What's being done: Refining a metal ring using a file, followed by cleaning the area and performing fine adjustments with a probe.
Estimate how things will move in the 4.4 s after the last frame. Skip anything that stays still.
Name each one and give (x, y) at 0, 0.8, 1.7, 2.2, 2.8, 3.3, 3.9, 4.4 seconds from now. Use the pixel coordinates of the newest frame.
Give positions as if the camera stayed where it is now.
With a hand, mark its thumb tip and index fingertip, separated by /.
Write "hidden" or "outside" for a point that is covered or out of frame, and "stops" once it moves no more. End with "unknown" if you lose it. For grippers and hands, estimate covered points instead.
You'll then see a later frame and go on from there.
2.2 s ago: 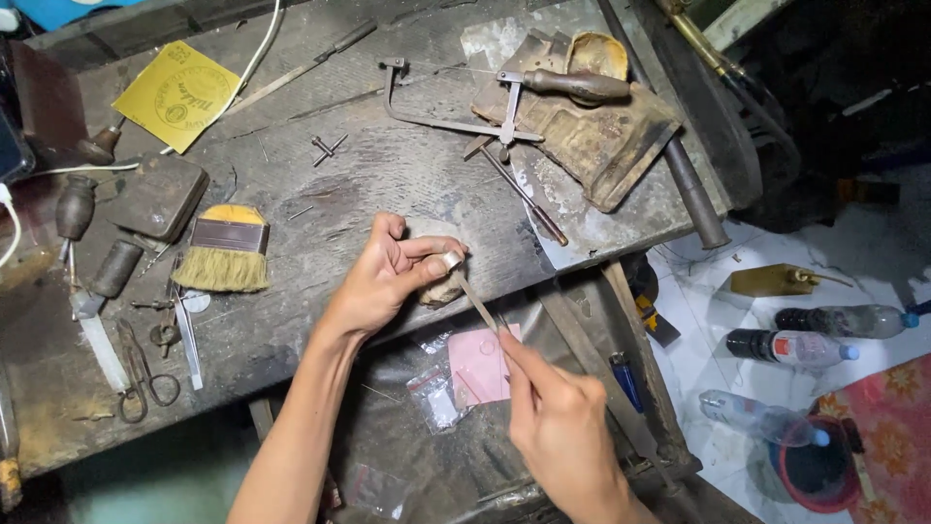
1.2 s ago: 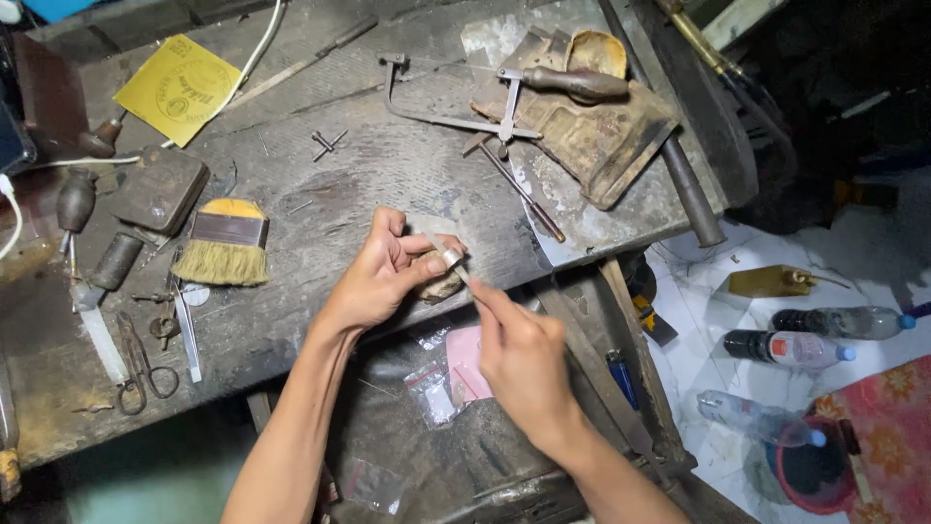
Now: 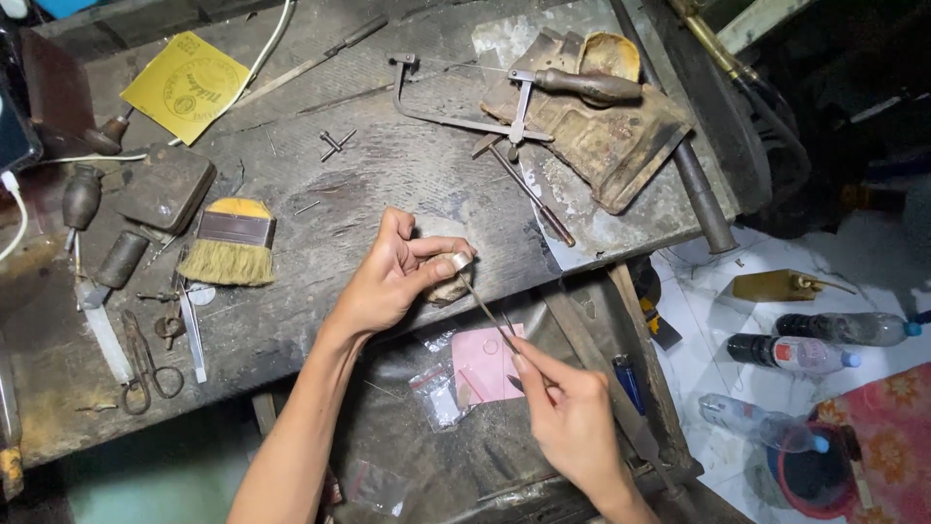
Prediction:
slim metal file with red handle: (495, 322) (463, 279) (459, 266) (471, 274) (499, 313) (500, 316) (460, 256) (463, 254)
left hand: (450, 264)/(407, 248) (445, 267)/(407, 245) (442, 259)/(408, 243) (452, 259)/(432, 232) (456, 268)/(434, 236) (457, 266)/(429, 239) (454, 265)/(420, 246) (455, 264)/(421, 250)
right hand: (519, 363)/(509, 333) (483, 331)/(473, 299) (487, 300)/(476, 270) (502, 322)/(493, 294) (520, 342)/(500, 320) (522, 341)/(508, 321) (490, 300)/(481, 275) (492, 305)/(484, 281)

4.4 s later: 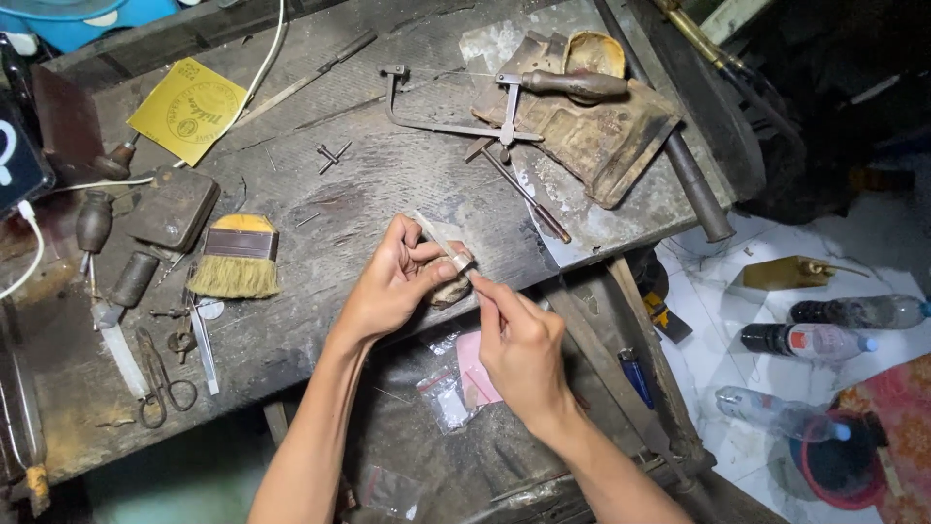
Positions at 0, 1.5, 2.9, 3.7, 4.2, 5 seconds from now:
slim metal file with red handle: (455, 256) (491, 320) (491, 317) (490, 319) (493, 318) (484, 307)
right hand: (487, 304)/(478, 281) (508, 356)/(499, 331) (508, 353)/(492, 330) (505, 351)/(493, 322) (511, 351)/(499, 326) (500, 339)/(494, 311)

